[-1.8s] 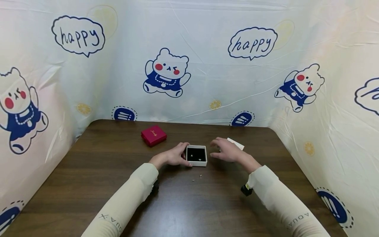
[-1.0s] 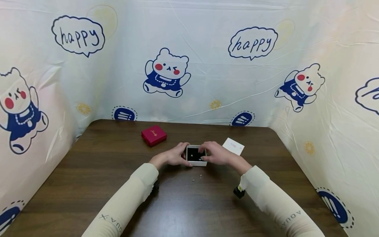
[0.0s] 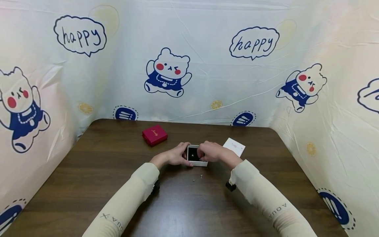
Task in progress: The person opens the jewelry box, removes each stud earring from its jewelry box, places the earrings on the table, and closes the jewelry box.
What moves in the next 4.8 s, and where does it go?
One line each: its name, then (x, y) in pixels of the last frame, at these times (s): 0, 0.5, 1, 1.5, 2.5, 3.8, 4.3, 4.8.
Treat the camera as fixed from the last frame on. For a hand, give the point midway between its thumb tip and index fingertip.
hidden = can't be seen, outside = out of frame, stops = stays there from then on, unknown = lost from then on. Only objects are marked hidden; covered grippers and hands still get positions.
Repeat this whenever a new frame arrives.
small stud earring: hidden hidden hidden (200, 156) (200, 155) (198, 170) (197, 175) (197, 178)
right hand: (195, 160) (196, 160) (195, 159) (195, 157) (195, 155) (193, 169) (192, 176) (192, 178)

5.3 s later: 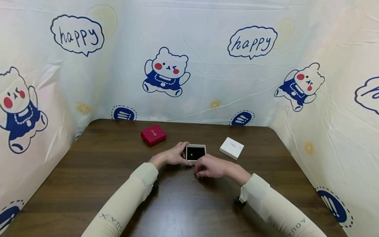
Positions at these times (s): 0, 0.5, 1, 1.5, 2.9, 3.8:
right hand: (191, 176) (191, 168) (191, 162) (189, 158) (185, 156) (187, 156)

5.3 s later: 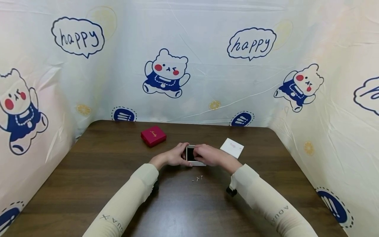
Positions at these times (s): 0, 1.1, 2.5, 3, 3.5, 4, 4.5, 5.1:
right hand: (190, 160) (194, 160) (196, 181) (194, 177) (199, 167) (206, 160) (217, 152) (224, 150)

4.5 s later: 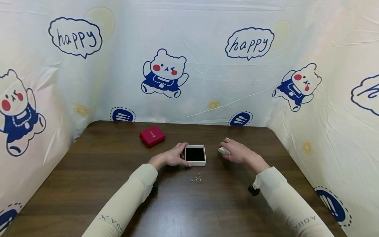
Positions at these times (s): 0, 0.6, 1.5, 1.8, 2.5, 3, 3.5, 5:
white jewelry box lid: (227, 149) (228, 148) (227, 148) (224, 147) (217, 145) (211, 148) (204, 149) (194, 151)
right hand: (216, 152) (222, 150) (221, 148) (218, 147) (211, 147) (205, 149) (199, 151) (187, 152)

